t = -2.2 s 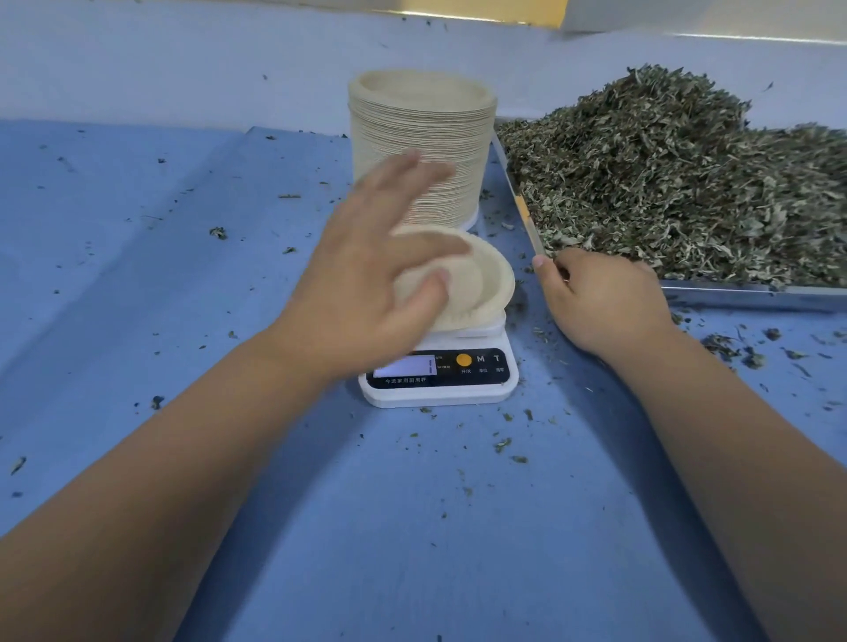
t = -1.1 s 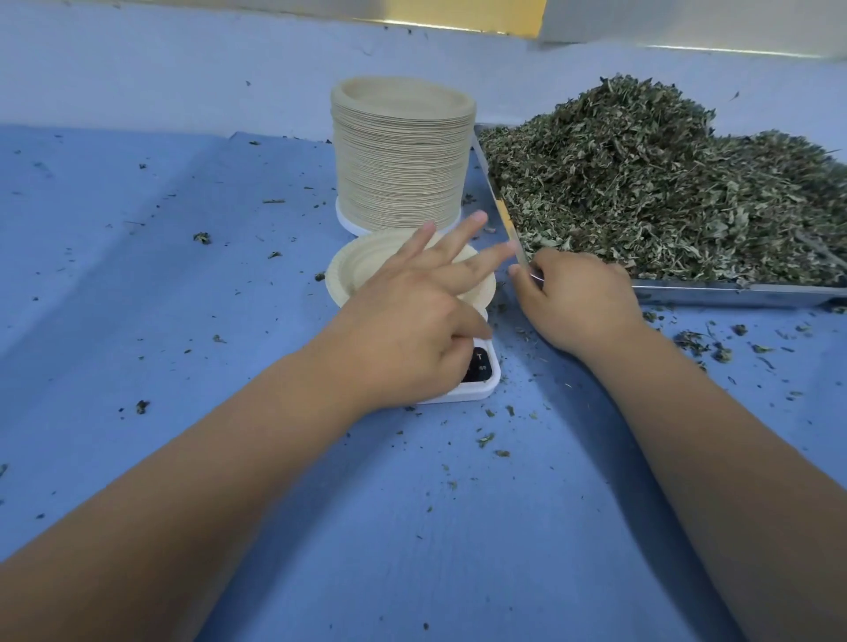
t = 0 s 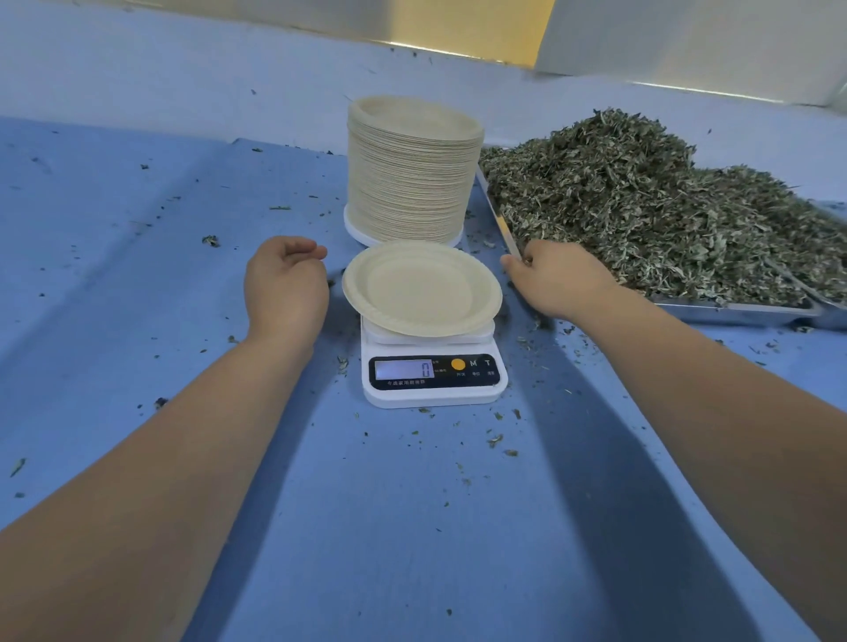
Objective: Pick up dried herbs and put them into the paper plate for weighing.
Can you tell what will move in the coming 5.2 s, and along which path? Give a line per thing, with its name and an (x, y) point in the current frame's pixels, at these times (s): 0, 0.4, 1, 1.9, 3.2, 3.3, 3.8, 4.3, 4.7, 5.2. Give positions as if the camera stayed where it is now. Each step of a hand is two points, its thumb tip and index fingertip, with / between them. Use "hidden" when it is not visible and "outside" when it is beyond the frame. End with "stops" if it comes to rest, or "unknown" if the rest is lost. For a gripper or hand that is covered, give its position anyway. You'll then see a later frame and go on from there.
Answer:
handful of dried herbs: hidden (544, 251) (567, 219) (419, 283) stops
left hand: (307, 272)/(316, 245) (303, 274)/(318, 251) (308, 274)/(322, 250) (312, 277)/(327, 252) (349, 259)/(375, 245) (346, 259)/(372, 245) (360, 261)/(395, 252) (355, 261)/(377, 233) (348, 262)/(374, 242) (346, 262)/(373, 245)
right hand: (506, 254)/(533, 277) (535, 241)/(556, 264) (557, 206)/(570, 235) (407, 162)/(394, 199) (406, 218)/(430, 244) (397, 220)/(431, 242) (486, 215)/(488, 223) (510, 244)/(536, 253) (533, 243)/(551, 274) (521, 216)/(544, 241)

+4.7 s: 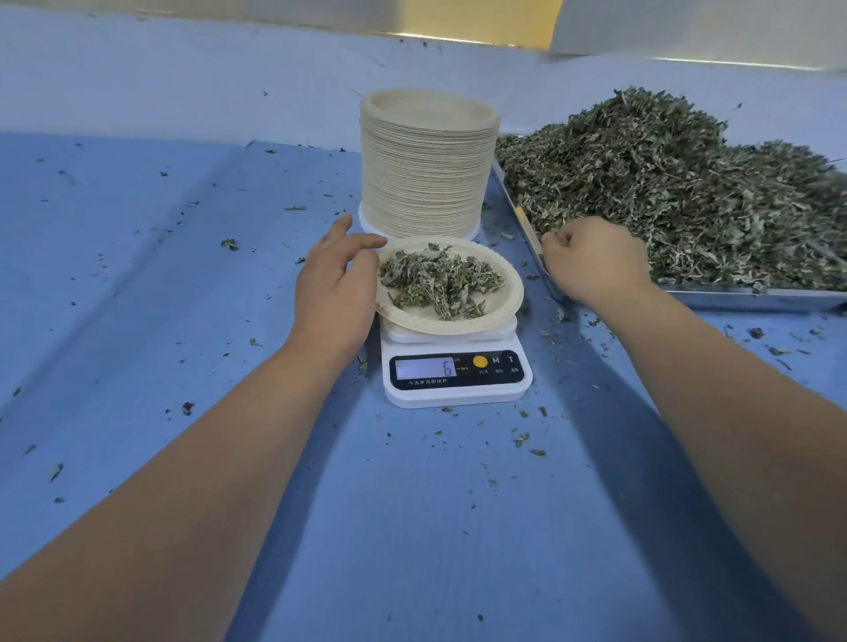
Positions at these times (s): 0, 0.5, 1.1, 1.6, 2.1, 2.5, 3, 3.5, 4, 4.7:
beige paper plate: (446, 285) (446, 285) (446, 285) (446, 285) (446, 285) (446, 285) (446, 285) (448, 285) (406, 273) outside
handful of dried herbs: (439, 281) (439, 281) (439, 281) (439, 281) (439, 281) (439, 281) (439, 281) (443, 278) (403, 263) outside
left hand: (364, 261)/(390, 240) (363, 260)/(390, 242) (362, 259)/(390, 244) (362, 258)/(391, 244) (364, 257)/(391, 243) (367, 258)/(390, 244) (370, 255)/(390, 234) (373, 246)/(388, 218) (330, 239)/(349, 218) outside
right hand: (554, 233)/(574, 265) (540, 205)/(565, 231) (552, 196)/(572, 227) (417, 150)/(446, 184) (434, 203)/(455, 233) (490, 224)/(476, 237) (531, 240)/(519, 247) (514, 248)/(505, 261) (475, 256)/(471, 257) outside

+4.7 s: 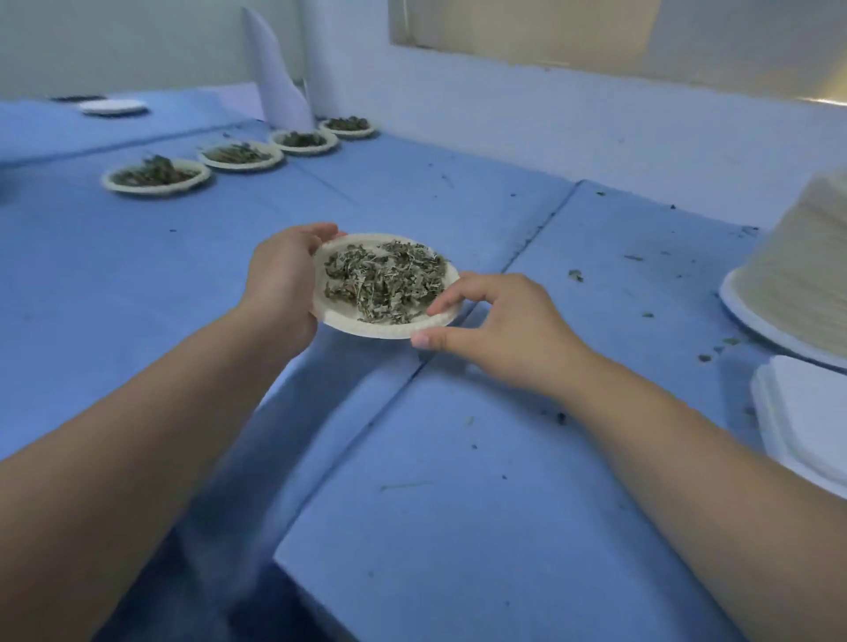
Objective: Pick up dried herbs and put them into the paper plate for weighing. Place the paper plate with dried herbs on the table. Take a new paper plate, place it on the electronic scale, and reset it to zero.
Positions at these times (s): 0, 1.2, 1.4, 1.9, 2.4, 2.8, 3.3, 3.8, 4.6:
beige paper plate: (384, 285) (83, 214) (83, 209) (83, 209) (83, 209) hidden hidden hidden hidden
handful of dried herbs: (384, 279) (35, 207) (40, 205) (40, 205) hidden hidden hidden hidden hidden
left hand: (314, 253)/(337, 236) (43, 252)/(59, 238) (48, 251)/(66, 239) (182, 260)/(210, 233) (592, 312)/(627, 278) outside outside outside outside
right hand: (412, 342)/(431, 319) (44, 233)/(87, 219) (49, 231)/(92, 197) (192, 244)/(185, 236) (638, 306)/(640, 260) outside outside outside outside

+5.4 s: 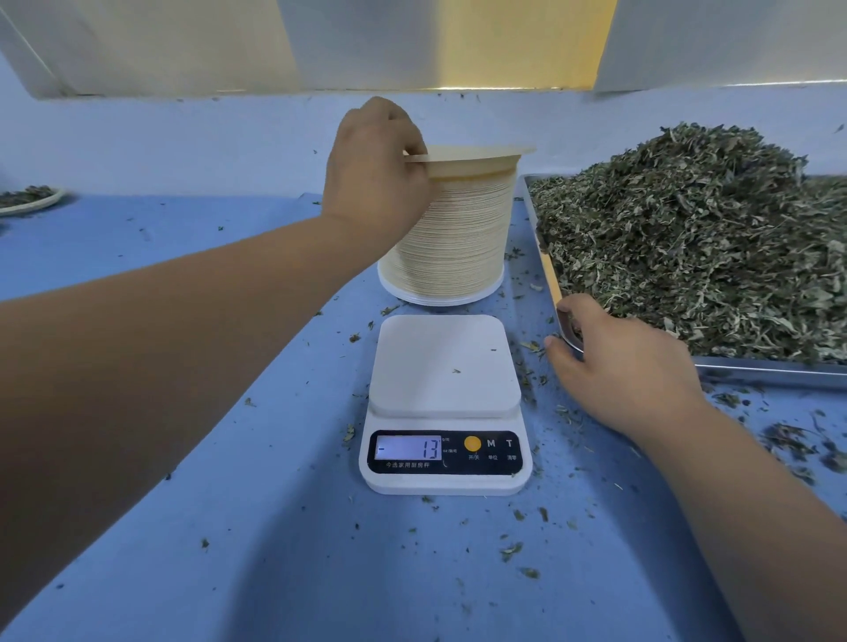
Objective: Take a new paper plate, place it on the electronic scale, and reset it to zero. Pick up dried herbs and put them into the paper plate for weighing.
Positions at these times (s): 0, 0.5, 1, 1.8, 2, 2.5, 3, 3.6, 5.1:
beige paper plate: (463, 158) (474, 267) (450, 356) (461, 355) (461, 355) (460, 355) (450, 353) stops
handful of dried herbs: hidden hidden hidden hidden hidden hidden hidden (590, 300) (441, 351)
left hand: (394, 164)/(415, 163) (382, 254)/(403, 247) (365, 334)/(388, 322) (371, 353)/(388, 286) (351, 353)/(368, 287) (383, 312)/(414, 347) (374, 315)/(384, 279) (348, 297)/(360, 276) (336, 314)/(357, 318)
right hand: (551, 331)/(569, 313) (558, 350)/(585, 323) (563, 354)/(586, 338) (576, 319)/(612, 347) (573, 318)/(599, 314) (564, 319)/(594, 356) (573, 308)/(602, 351) (575, 280)/(610, 321) (555, 284)/(588, 328)

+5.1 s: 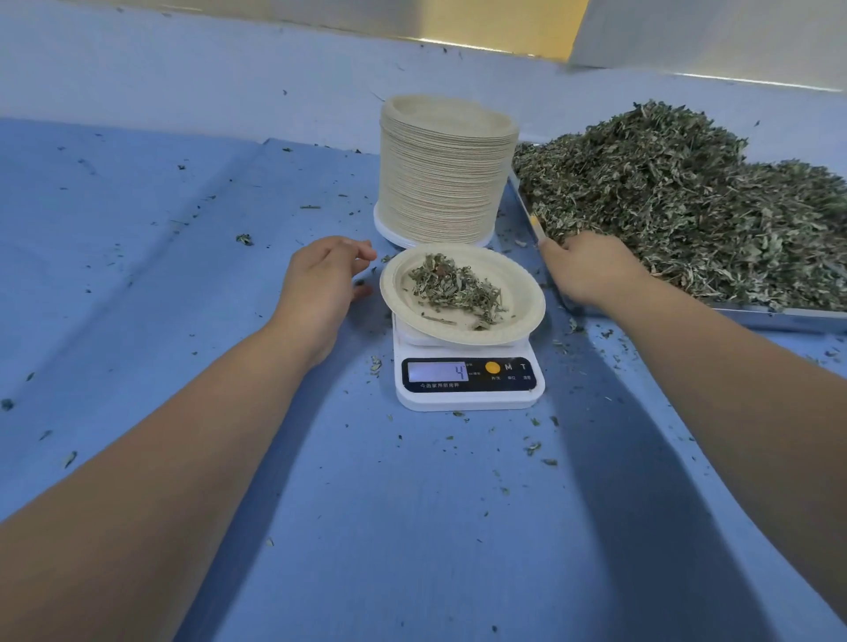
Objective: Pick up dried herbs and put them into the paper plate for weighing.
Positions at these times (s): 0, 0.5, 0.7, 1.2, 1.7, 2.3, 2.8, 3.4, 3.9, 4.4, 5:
left hand: (351, 254)/(374, 258) (354, 258)/(360, 279) (356, 259)/(363, 283) (357, 255)/(365, 284) (364, 251)/(365, 285) (360, 255)/(369, 285) (365, 258)/(369, 290) (371, 260)/(370, 295) (371, 258)/(376, 292) stops
right hand: (547, 238)/(573, 277) (537, 249)/(568, 286) (550, 246)/(577, 283) (562, 201)/(584, 236) (403, 222)/(432, 243) (465, 284)/(436, 267) (563, 250)/(557, 246) (577, 261)/(603, 295) (585, 244)/(608, 274) (553, 255)/(579, 285) (552, 253)/(586, 291)

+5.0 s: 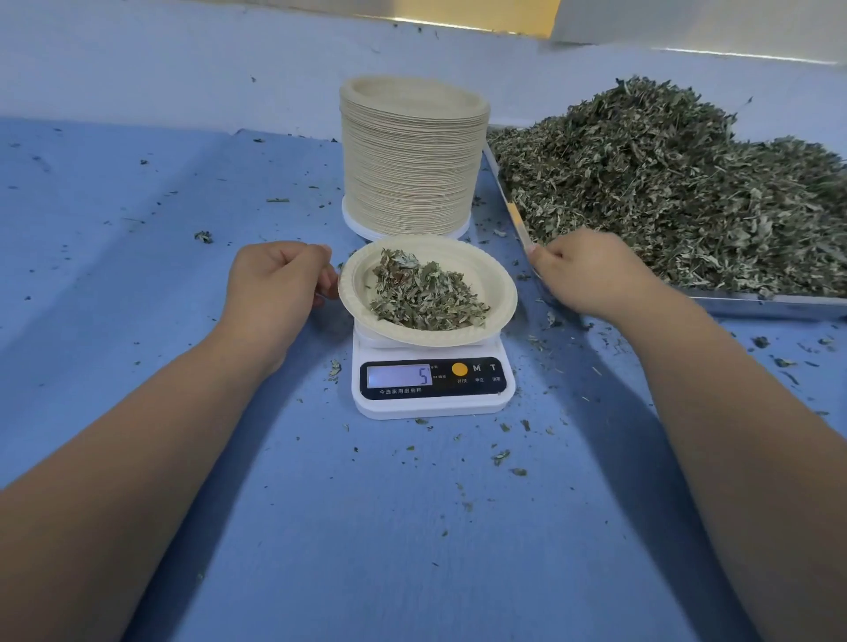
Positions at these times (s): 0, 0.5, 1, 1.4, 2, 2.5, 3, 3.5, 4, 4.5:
right hand: (528, 243)/(565, 283) (431, 143)/(472, 201) (399, 227)/(435, 267) (539, 248)/(558, 279) (540, 243)/(551, 255) (415, 280)/(409, 250) (441, 255)/(423, 253) (578, 229)/(572, 204) (451, 284)/(464, 263) (466, 291)/(461, 281)

